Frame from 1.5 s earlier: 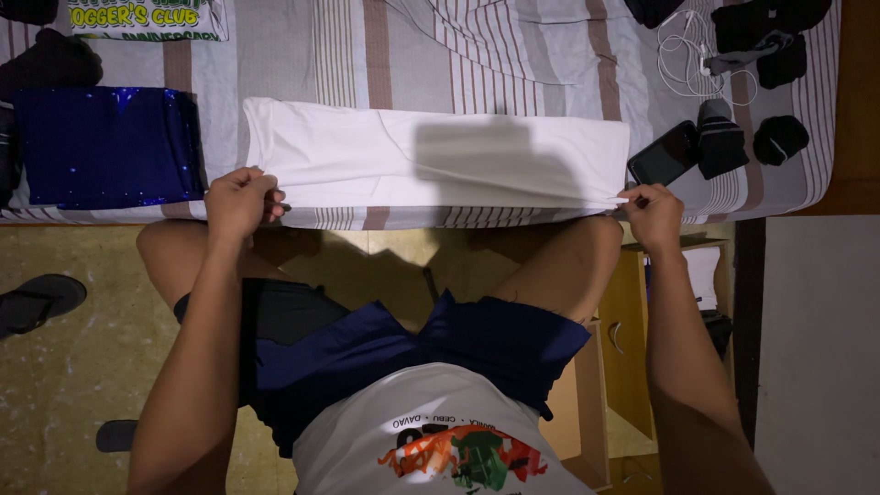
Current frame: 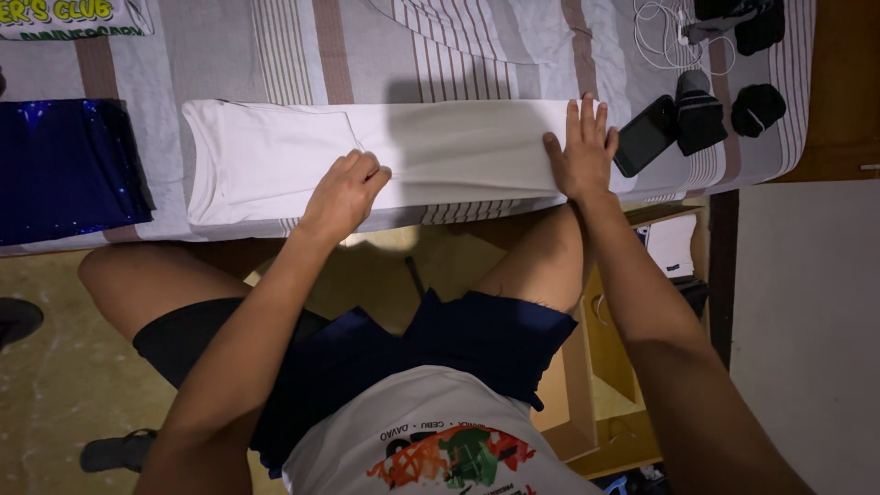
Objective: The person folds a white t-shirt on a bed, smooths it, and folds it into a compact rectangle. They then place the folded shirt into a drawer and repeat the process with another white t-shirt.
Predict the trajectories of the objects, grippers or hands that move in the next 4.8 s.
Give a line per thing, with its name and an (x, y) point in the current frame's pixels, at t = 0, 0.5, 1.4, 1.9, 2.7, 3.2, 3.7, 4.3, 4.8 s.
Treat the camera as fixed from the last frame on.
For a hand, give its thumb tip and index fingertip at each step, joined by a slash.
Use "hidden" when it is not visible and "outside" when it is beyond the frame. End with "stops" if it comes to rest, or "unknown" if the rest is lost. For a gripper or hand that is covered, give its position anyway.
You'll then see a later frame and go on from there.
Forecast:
plain white t-shirt with dark neck label: (392, 155) (403, 152) (403, 166) (403, 163) (403, 163) (403, 163) (414, 151) (350, 148) (355, 156)
left hand: (364, 176)/(381, 174) (257, 135)/(232, 120) (249, 124)/(246, 121) (329, 176)/(300, 126) (463, 166)/(458, 120) (466, 170)/(457, 124) (438, 195)/(431, 161) (371, 100)/(421, 110) (385, 143)/(366, 94)
right hand: (549, 133)/(573, 102) (409, 172)/(411, 160) (360, 158)/(367, 138) (459, 156)/(477, 116) (492, 147)/(510, 106) (565, 131)/(597, 104) (581, 137)/(611, 119) (401, 162)/(420, 132) (457, 160)/(474, 124)

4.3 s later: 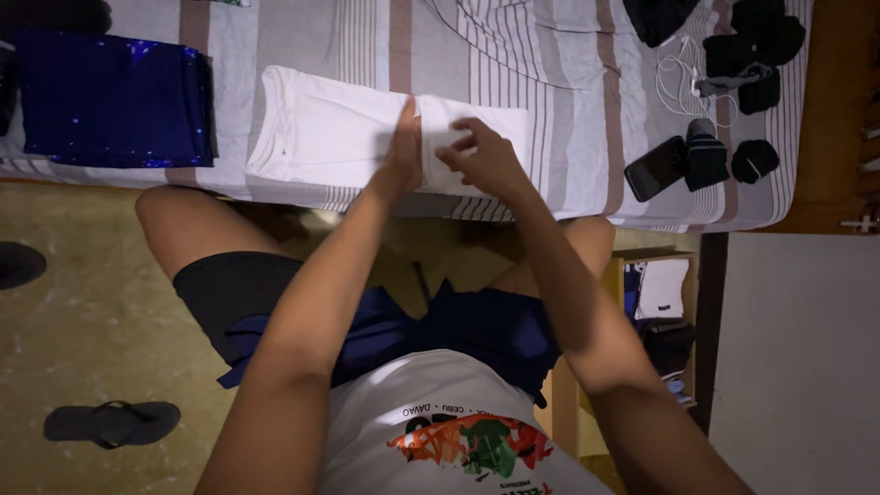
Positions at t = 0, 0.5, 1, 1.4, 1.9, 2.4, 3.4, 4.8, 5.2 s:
plain white t-shirt with dark neck label: (389, 138) (392, 145) (390, 153) (390, 153) (390, 153) (395, 154) (310, 119) (321, 141) (321, 129)
left hand: (423, 93)/(461, 112) (424, 136)/(416, 89) (459, 161)/(446, 119) (450, 175)/(439, 129) (451, 176)/(437, 130) (394, 113)/(406, 106) (269, 111)/(247, 82) (350, 211)/(356, 143) (357, 177)/(358, 131)
right hand: (442, 151)/(460, 129) (492, 157)/(508, 130) (468, 150)/(489, 118) (440, 157)/(451, 123) (489, 160)/(529, 131) (506, 164)/(516, 171) (336, 134)/(343, 97) (414, 153)/(423, 143) (416, 162)/(413, 157)

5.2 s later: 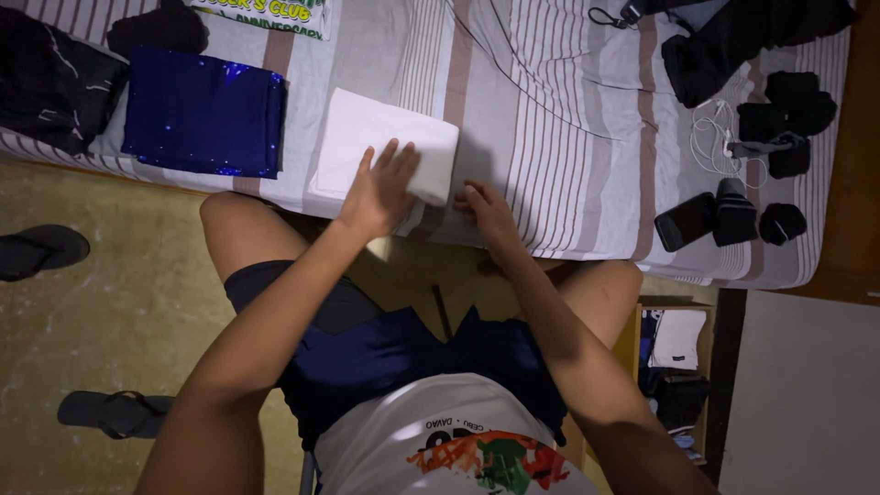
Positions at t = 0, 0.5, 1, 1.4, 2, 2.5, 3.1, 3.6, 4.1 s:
plain white t-shirt with dark neck label: (385, 148) (422, 159) (388, 172) (350, 106) (337, 112) (334, 123) stops
left hand: (411, 196)/(418, 153) (372, 109)/(411, 132) (359, 141)/(363, 129) (301, 80)/(301, 55) (367, 154)/(362, 116) (459, 209)/(454, 162) (546, 148)/(556, 102) (738, 116)/(744, 59) outside
right hand: (468, 187)/(463, 182) (467, 161)/(457, 140) (410, 195)/(418, 163) (374, 144)/(385, 114) (444, 188)/(446, 166) (496, 205)/(514, 172) (596, 140)/(618, 114) (794, 94)/(827, 59) outside

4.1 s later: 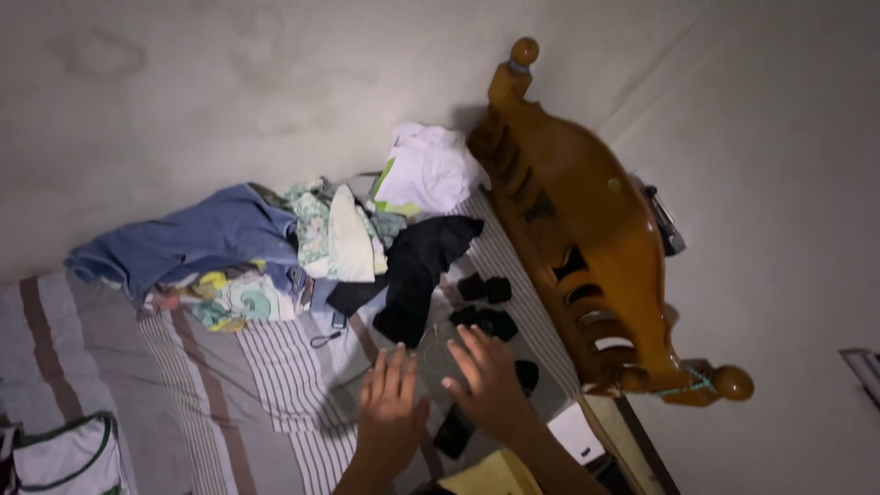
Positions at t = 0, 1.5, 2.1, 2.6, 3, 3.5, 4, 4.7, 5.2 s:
white t-shirt with green print: (429, 169) (442, 172) (436, 238) (340, 422) outside outside outside outside outside
left hand: (424, 395)/(415, 357) (422, 207)/(417, 214) (418, 267)/(424, 270) (264, 420)/(281, 410) (268, 478)/(271, 475) outside outside outside outside
right hand: (445, 376)/(449, 342) (606, 166)/(614, 140) (509, 247)/(518, 202) (410, 404)/(409, 378) outside/(247, 424) outside outside (97, 320)/(78, 319) (24, 267)/(9, 274)

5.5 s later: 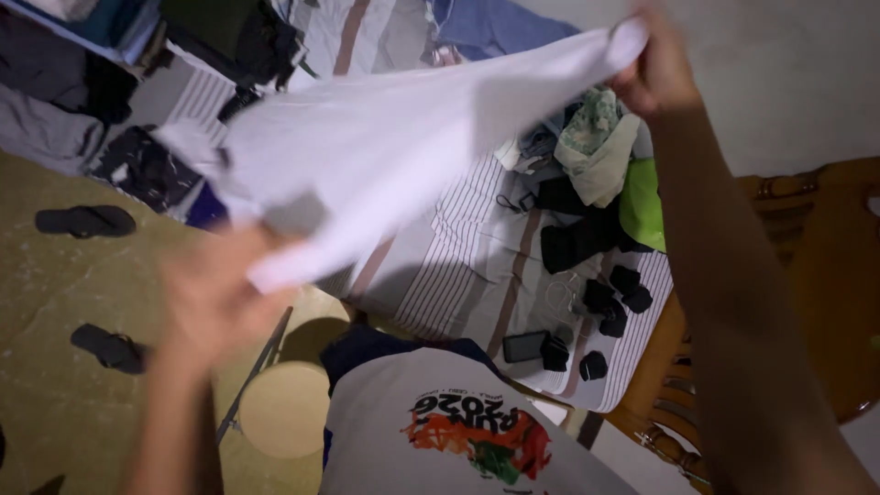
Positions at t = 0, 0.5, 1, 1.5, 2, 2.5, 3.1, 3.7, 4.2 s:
white t-shirt with green print: (392, 158) (385, 227) (383, 237) (376, 236) (356, 225) (359, 210) (367, 206) (358, 229) (358, 219)
left hand: (297, 260)/(294, 245) (432, 374)/(437, 369) (440, 397)/(448, 384) (308, 307)/(289, 309) (227, 281)/(204, 290) (229, 265)/(212, 260) (270, 257)/(258, 254) (221, 281)/(213, 277) (253, 312)/(241, 312)
right hand: (633, 26)/(622, 38) (528, 211)/(525, 204) (532, 228)/(532, 224) (434, 332)/(447, 326) (360, 353)/(391, 315) (368, 343)/(401, 304) (437, 327)/(460, 340) (439, 365)/(446, 371) (413, 342)/(433, 337)

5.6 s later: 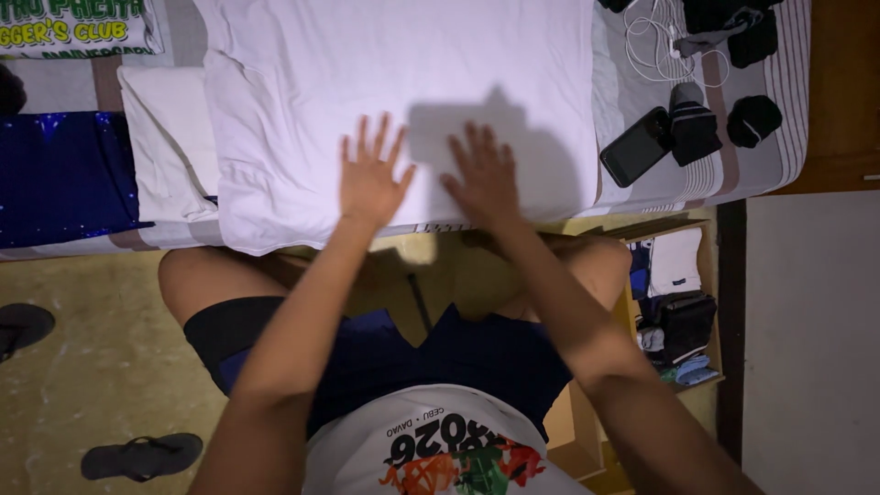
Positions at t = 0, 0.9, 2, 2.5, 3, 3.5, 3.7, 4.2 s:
plain white t-shirt with dark neck label: (172, 142) (144, 113) (175, 93) (3, 93) (316, 201) (467, 255) (509, 278) (706, 415)
left hand: (415, 165)/(401, 126) (220, 196)/(190, 194) (186, 143)/(184, 152) outside (169, 199)/(287, 163) (361, 233)/(449, 207) (412, 240)/(505, 222) (632, 343)/(701, 370)
right hand: (445, 174)/(453, 135) (303, 105)/(293, 63) (177, 47)/(193, 28) outside (319, 94)/(306, 89) (561, 230)/(490, 229) (622, 311)/(539, 275) (730, 480)/(681, 417)

